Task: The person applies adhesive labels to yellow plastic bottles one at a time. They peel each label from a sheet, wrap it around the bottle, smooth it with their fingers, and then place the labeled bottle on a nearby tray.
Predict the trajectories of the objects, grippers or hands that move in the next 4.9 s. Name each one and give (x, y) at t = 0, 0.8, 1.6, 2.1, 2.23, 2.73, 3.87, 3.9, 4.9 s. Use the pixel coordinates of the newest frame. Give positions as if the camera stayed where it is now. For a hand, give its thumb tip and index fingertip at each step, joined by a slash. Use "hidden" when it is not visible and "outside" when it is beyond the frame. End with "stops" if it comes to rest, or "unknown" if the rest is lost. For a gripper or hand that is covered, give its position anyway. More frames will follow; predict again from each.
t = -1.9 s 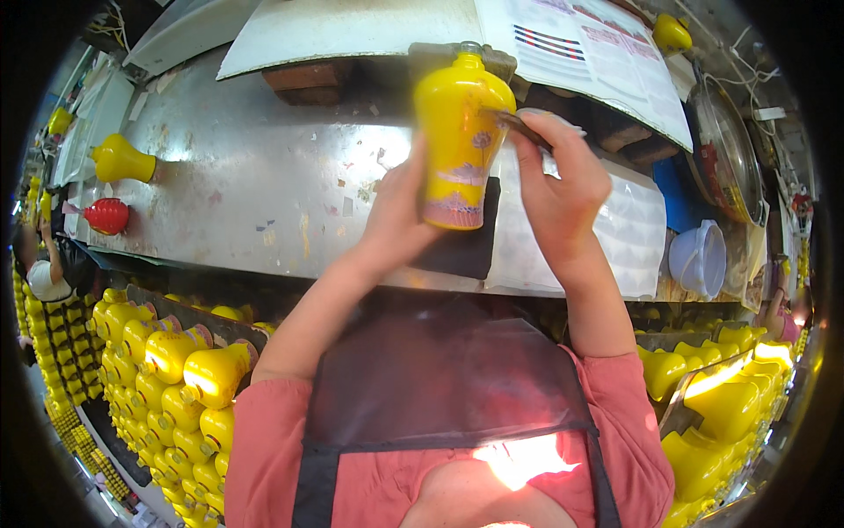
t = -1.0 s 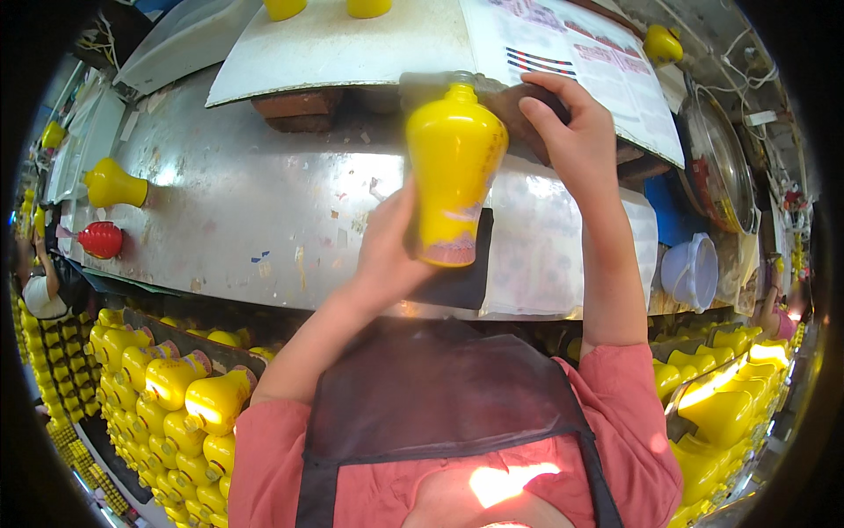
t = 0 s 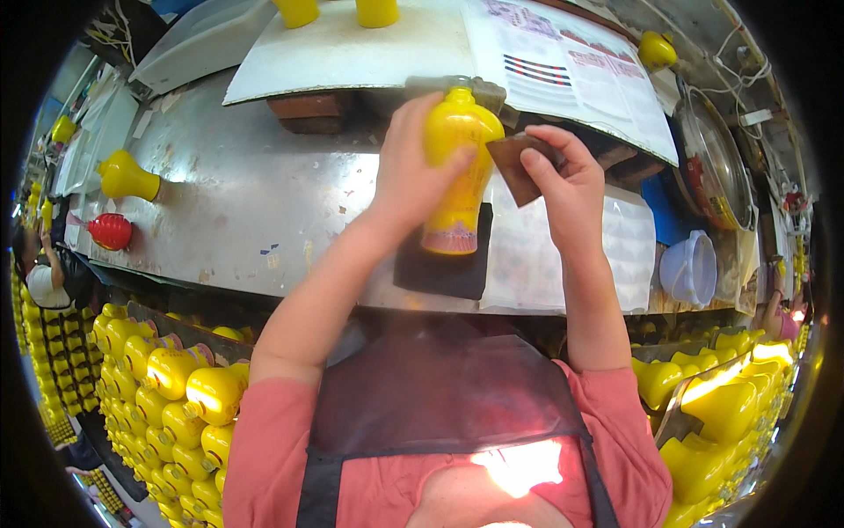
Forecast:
yellow bottle with decals: (460, 165) (429, 170) (433, 177) (447, 181) (446, 185) (456, 180) (435, 149) stops
flat brown scraper: (518, 168) (510, 204) (515, 212) (508, 213) (541, 181) (562, 179) (551, 168) (552, 168) (571, 188)
thin dark patterned label strip: (537, 77) (537, 77) (537, 77) (537, 77) (537, 77) (529, 89) (526, 92) (527, 92) (552, 124)
left hand: (464, 155)/(432, 98) (401, 108)/(423, 99) (429, 127)/(431, 104) (430, 113)/(440, 110) (415, 110)/(432, 109) (434, 116)/(448, 112) (521, 105)/(520, 128) (519, 104)/(520, 127) (538, 101)/(550, 119)
right hand: (531, 149)/(530, 133) (496, 129)/(483, 107) (495, 150)/(484, 118) (491, 146)/(487, 117) (534, 117)/(528, 116) (564, 124)/(562, 125) (547, 121)/(545, 105) (547, 120)/(545, 106) (562, 136)/(564, 131)

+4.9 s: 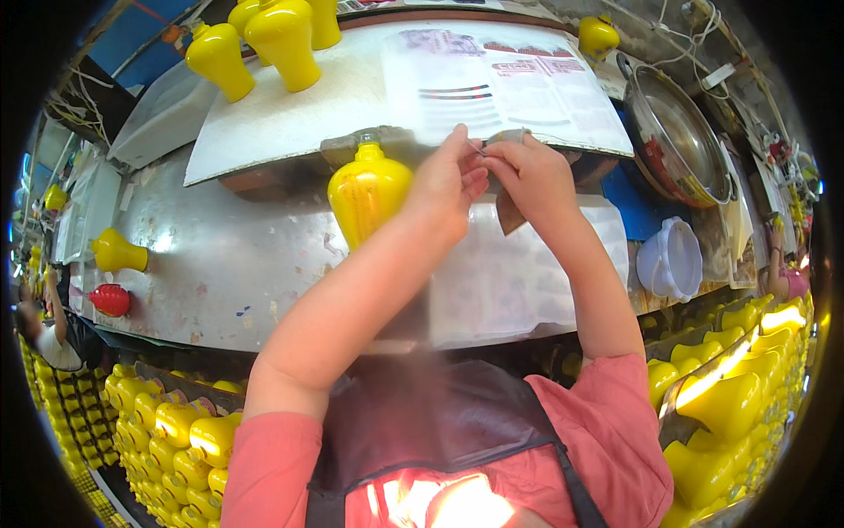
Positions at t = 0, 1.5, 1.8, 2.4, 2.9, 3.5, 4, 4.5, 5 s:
yellow bottle with decals: (368, 198) (397, 239) (392, 247) (393, 248) (396, 249) (398, 258) (402, 259) (408, 263) (394, 261)
flat brown scraper: (509, 211) (455, 246) (453, 270) (460, 263) (488, 257) (468, 288) (467, 295) (466, 299) (454, 297)
thin dark patterned label strip: (480, 149) (393, 182) (390, 201) (390, 196) (395, 199) (392, 218) (395, 224) (392, 227) (386, 223)
left hand: (458, 130)/(478, 144) (364, 175)/(366, 176) (359, 192)/(359, 190) (359, 195)/(356, 191) (362, 200)/(361, 192) (356, 203)/(360, 162) (348, 191)/(353, 163) (355, 256)/(361, 217) (353, 199)/(380, 173)
right hand: (491, 160)/(493, 154) (411, 179)/(421, 184) (416, 196)/(425, 204) (409, 189)/(418, 190) (424, 174)/(415, 163) (407, 217)/(409, 196) (412, 227)/(415, 202) (413, 229)/(413, 200) (400, 218)/(410, 203)

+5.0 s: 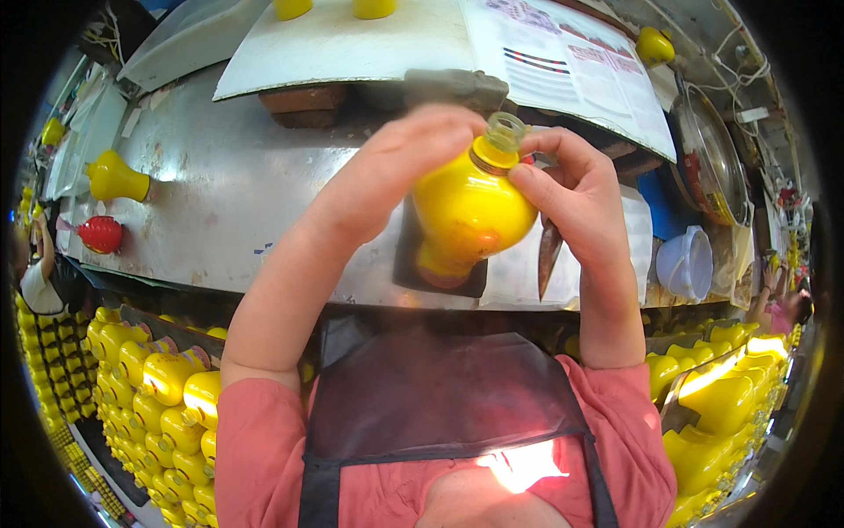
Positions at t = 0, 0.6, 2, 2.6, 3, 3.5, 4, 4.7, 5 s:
yellow bottle with decals: (472, 209) (479, 208) (463, 193) (461, 187) (465, 185) (458, 179) (453, 170) stops
flat brown scraper: (549, 253) (544, 255) (531, 221) (527, 207) (527, 207) (518, 211) (512, 192) (503, 188) (504, 188)
thin dark patterned label strip: (487, 165) (493, 167) (462, 160) (458, 143) (453, 136) (447, 128) (448, 113) stops
left hand: (470, 131)/(483, 114) (491, 138)/(487, 117) (446, 160)/(458, 112) (452, 148)/(447, 100) (459, 143)/(445, 99) (435, 137)/(442, 84) (433, 115)/(441, 70) stops
right hand: (510, 163)/(513, 152) (520, 165)/(520, 168) (490, 139)/(482, 131) (477, 129)/(472, 124) (480, 127)/(470, 121) (475, 121)/(474, 111) (476, 104)/(475, 99) (465, 98)/(470, 97) (464, 100)/(470, 98)

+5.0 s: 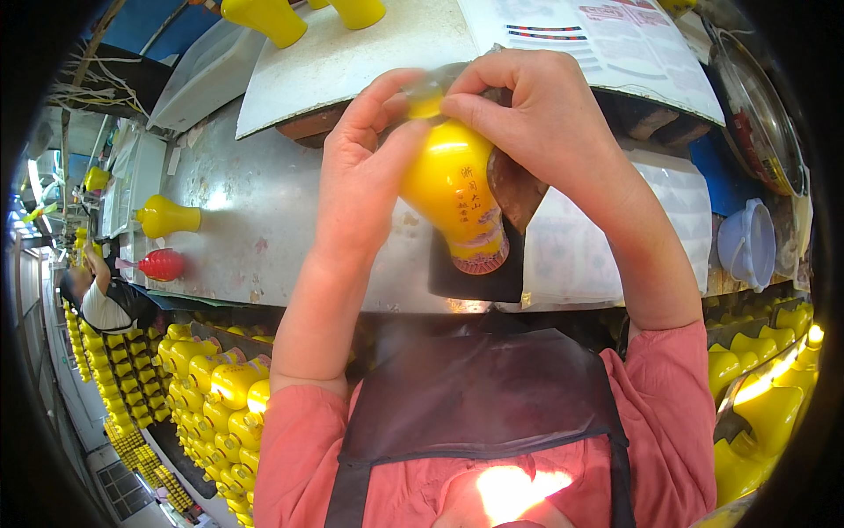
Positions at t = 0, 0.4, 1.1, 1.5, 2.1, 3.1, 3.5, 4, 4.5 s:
yellow bottle with decals: (454, 178) (455, 182) (456, 188) (456, 208) (461, 229) (463, 221) (458, 201) stops
flat brown scraper: (518, 190) (522, 194) (533, 235) (528, 270) (534, 309) (544, 283) (538, 214) stops
thin dark patterned label strip: (435, 119) hidden hidden hidden (464, 181) (453, 176) hidden hidden hidden
left hand: (422, 126)/(419, 75) (423, 127)/(422, 77) (432, 101)/(426, 86) (449, 114)/(440, 100) (456, 149)/(442, 125) (436, 147)/(433, 123) (423, 142)/(422, 89) (425, 143)/(421, 88) (415, 146)/(418, 93)
right hand: (454, 102)/(465, 95) (454, 107)/(464, 102) (492, 131)/(466, 111) (494, 169)/(465, 156) (503, 214)/(474, 197) (509, 171)/(493, 138) (455, 131)/(458, 123) (443, 132)/(459, 122) (447, 134)/(461, 122)

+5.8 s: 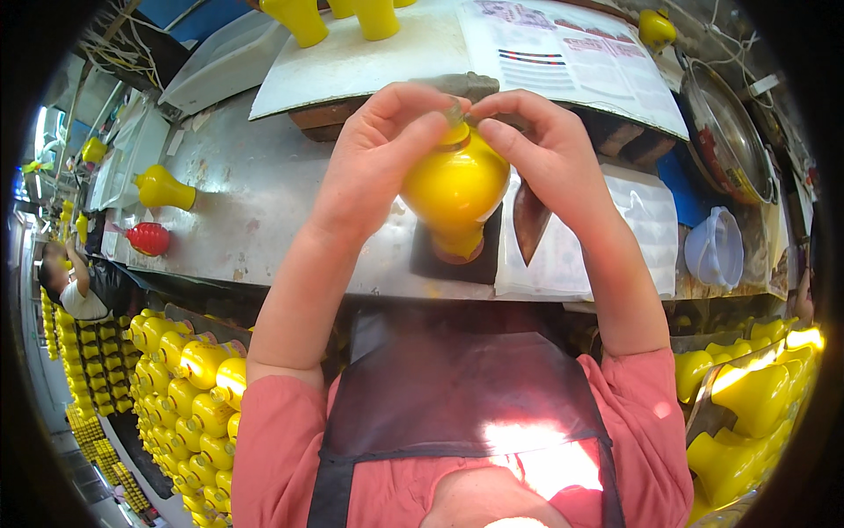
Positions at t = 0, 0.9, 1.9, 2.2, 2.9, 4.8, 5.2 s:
yellow bottle with decals: (456, 185) (454, 178) (442, 199) (443, 193) (425, 194) (276, 501) (256, 506)
flat brown scraper: (530, 222) (516, 227) (509, 270) (526, 242) (505, 244) (374, 140) (376, 152)
left hand: (442, 122)/(448, 102) (437, 112)/(445, 98) (447, 131)/(440, 114) (438, 126)/(432, 107) (411, 123)/(410, 113) (265, 512)/(266, 515) (213, 497)/(211, 499)
right hand: (486, 133)/(477, 120) (480, 147)/(475, 121) (482, 184)/(463, 159) (494, 159)/(480, 137) (466, 152)/(444, 138) (328, 128)/(332, 139) (333, 117)/(337, 147)

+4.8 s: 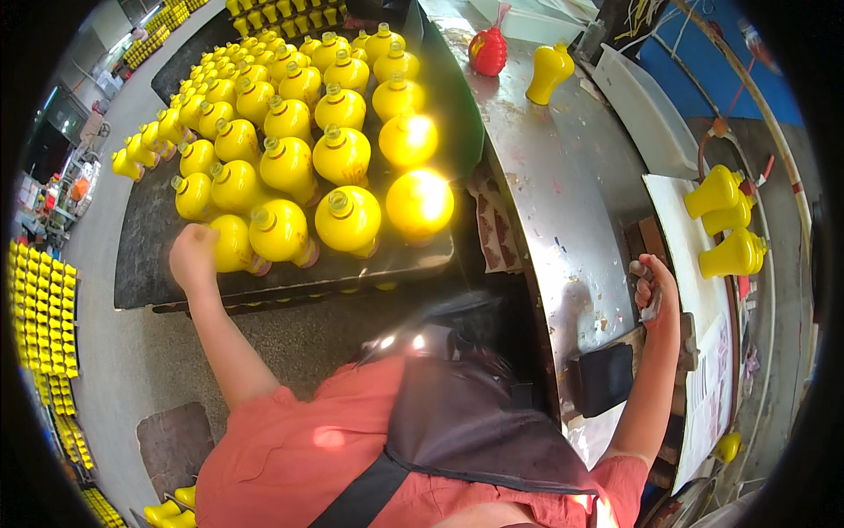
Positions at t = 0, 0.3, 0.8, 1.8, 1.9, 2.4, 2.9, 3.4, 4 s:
yellow bottle with decals: (232, 246) (255, 243) (255, 243) hidden hidden hidden hidden hidden hidden
plain yellow bottle: (550, 71) (550, 71) (554, 69) (607, 172) (612, 199) (615, 340) (606, 349) (603, 345) (596, 350)
flat brown scraper: (649, 293) (644, 298) (633, 396) (608, 396) (612, 396) (621, 425) (694, 422) (692, 456) (690, 428)
left hand: (212, 233)/(205, 234) (244, 172)/(233, 167) (569, 61)/(557, 43) (669, 142)/(673, 134) (680, 171)/(684, 162) (647, 357)/(661, 324) (630, 363)/(654, 313) (625, 368)/(646, 316) (617, 369)/(638, 324)
right hand: (653, 255)/(643, 257) (664, 261)/(642, 265) (653, 351)/(630, 357) (640, 357)/(641, 353) (644, 357)/(651, 351) (656, 393)/(656, 391) (715, 405)/(713, 407) (716, 433)/(711, 436) (708, 416)/(707, 418)

